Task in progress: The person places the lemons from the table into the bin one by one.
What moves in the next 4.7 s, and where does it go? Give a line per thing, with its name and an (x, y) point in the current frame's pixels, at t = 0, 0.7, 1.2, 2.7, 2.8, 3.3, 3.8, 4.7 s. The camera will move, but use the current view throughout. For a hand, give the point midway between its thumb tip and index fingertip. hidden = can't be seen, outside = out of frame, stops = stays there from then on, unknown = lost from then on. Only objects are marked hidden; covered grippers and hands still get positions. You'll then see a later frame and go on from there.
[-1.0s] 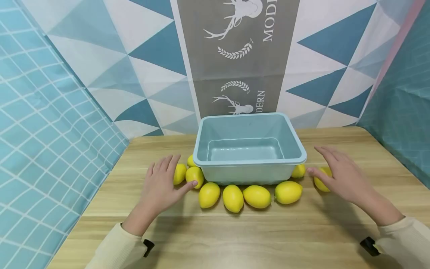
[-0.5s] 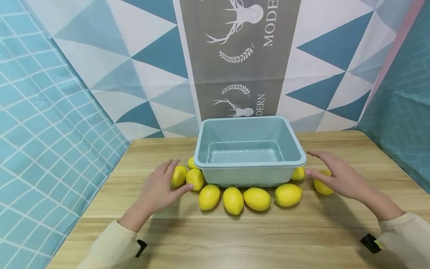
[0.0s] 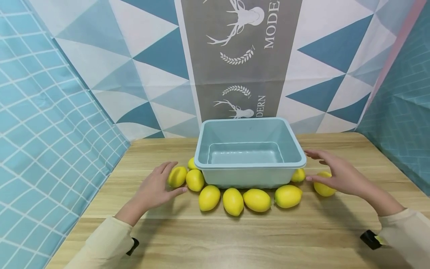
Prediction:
right hand: (303, 166) (308, 151) (306, 144) (298, 140) (298, 141) (297, 144) (296, 147) (295, 150)

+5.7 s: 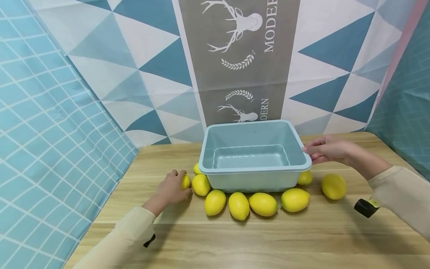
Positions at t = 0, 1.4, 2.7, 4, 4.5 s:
yellow lemon: (185, 182) (185, 177) (190, 142) (218, 119) (231, 120)
left hand: (184, 182) (182, 178) (188, 143) (218, 122) (230, 124)

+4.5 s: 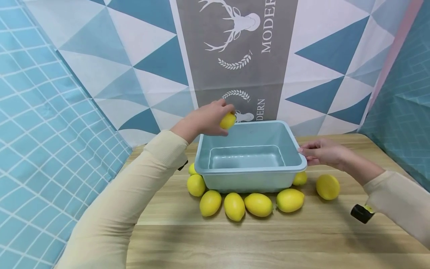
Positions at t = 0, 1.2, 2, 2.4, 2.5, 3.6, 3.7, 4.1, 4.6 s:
yellow lemon: (228, 120) (251, 134) (254, 148) (254, 148) (255, 148) (265, 165) stops
left hand: (227, 124) (250, 138) (250, 152) (251, 153) (251, 152) (240, 152) (239, 154) (230, 157) (214, 163)

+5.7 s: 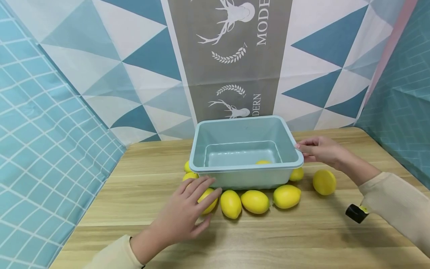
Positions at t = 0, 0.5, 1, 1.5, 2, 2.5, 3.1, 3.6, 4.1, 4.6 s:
yellow lemon: (208, 201) (208, 201) (208, 201) (211, 200) (212, 204) (212, 205) (211, 211) stops
left hand: (213, 202) (213, 211) (209, 208) (204, 203) (208, 210) (209, 208) (211, 214) stops

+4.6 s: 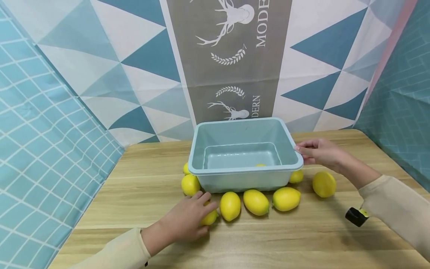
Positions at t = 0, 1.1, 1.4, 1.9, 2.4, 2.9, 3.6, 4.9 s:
yellow lemon: (208, 216) (209, 212) (209, 209) (210, 205) (210, 204) (209, 195) (207, 179) (210, 155)
left hand: (209, 219) (210, 215) (210, 214) (211, 209) (212, 208) (211, 197) (208, 184) (212, 160)

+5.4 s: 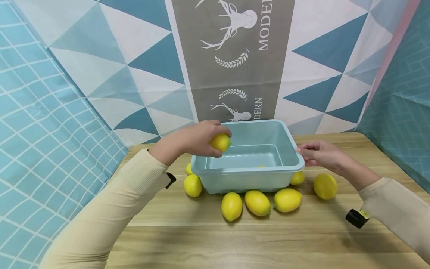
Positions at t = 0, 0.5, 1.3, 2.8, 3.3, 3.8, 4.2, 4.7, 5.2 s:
yellow lemon: (220, 143) (230, 129) (241, 129) (241, 141) (231, 157) stops
left hand: (221, 147) (230, 133) (242, 134) (244, 140) (233, 138) (219, 148) (212, 158) (207, 173) (194, 174)

